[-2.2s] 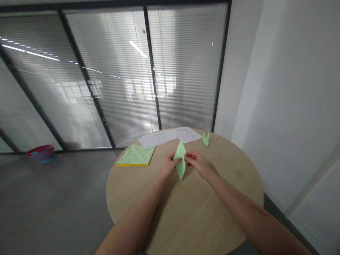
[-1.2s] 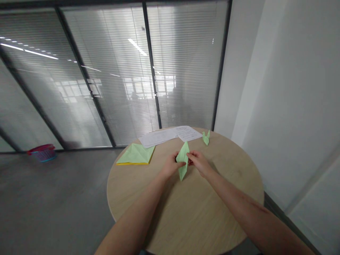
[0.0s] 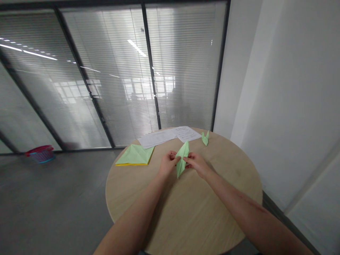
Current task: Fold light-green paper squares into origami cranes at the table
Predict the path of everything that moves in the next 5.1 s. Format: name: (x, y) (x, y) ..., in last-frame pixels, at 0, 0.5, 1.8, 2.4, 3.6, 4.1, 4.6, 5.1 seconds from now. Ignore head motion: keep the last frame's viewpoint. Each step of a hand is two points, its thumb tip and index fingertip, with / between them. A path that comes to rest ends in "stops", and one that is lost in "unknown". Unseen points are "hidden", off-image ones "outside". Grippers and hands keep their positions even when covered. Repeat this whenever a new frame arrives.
left hand: (182, 157)/(178, 157) (180, 153)/(180, 158) (184, 160)/(182, 164) (181, 155)/(182, 158) (179, 152)/(176, 157) (182, 156)/(182, 159) stops

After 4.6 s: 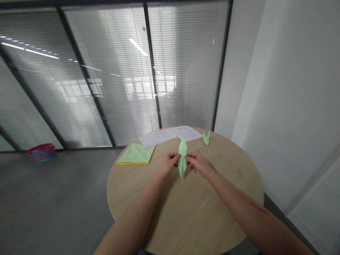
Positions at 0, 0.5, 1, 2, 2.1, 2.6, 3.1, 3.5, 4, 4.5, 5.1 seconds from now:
light-green partly folded origami paper: (182, 158) (182, 159) (184, 158) (184, 155) (184, 155) (185, 154) (186, 151) (186, 151) (186, 151) (186, 151) (182, 154)

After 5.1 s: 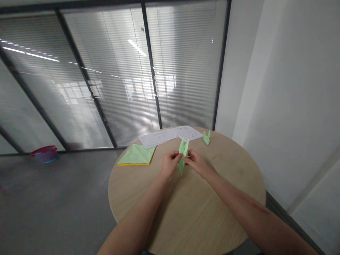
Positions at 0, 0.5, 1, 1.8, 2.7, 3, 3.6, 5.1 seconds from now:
light-green partly folded origami paper: (183, 154) (184, 158) (183, 159) (183, 158) (184, 161) (184, 164) (183, 171) (188, 159)
left hand: (183, 155)/(184, 155) (184, 156)/(181, 154) (184, 156)/(183, 155) (185, 156)/(180, 154) (185, 156)/(184, 158) (184, 156)/(185, 159) (183, 155)/(182, 160) (187, 160)/(187, 165)
right hand: (184, 158)/(183, 155) (185, 158)/(188, 158) (184, 158)/(184, 158) (185, 158)/(188, 154) (184, 160)/(182, 161) (182, 162)/(181, 163) (182, 169)/(181, 171) (187, 157)/(187, 159)

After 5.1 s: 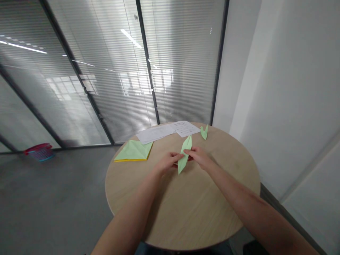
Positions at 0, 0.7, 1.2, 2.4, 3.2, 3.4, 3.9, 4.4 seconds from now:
light-green partly folded origami paper: (185, 154) (190, 147) (183, 156) (180, 153) stops
left hand: (184, 155)/(184, 160) (186, 168)/(186, 174) (179, 151)/(180, 153) (177, 151)/(180, 149) (177, 152)/(180, 148) (177, 152)/(179, 148) (178, 151)/(180, 151) (179, 150)/(178, 151)
right hand: (183, 152)/(183, 154) (190, 143)/(190, 146) (182, 151)/(180, 155) (184, 151)/(181, 150) (184, 152)/(181, 148) (185, 152)/(180, 148) (183, 154)/(180, 149) (183, 150)/(182, 151)

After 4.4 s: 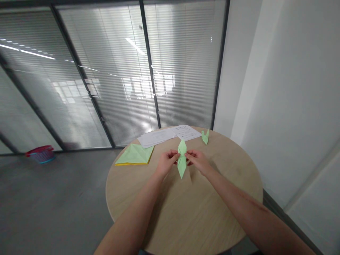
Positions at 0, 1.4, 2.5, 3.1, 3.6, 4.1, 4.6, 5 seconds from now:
light-green partly folded origami paper: (182, 158) (183, 160) (181, 157) (183, 150) (184, 149) (182, 152) stops
left hand: (181, 154)/(180, 155) (181, 154)/(179, 157) (179, 154)/(177, 148) (182, 156)/(182, 157) stops

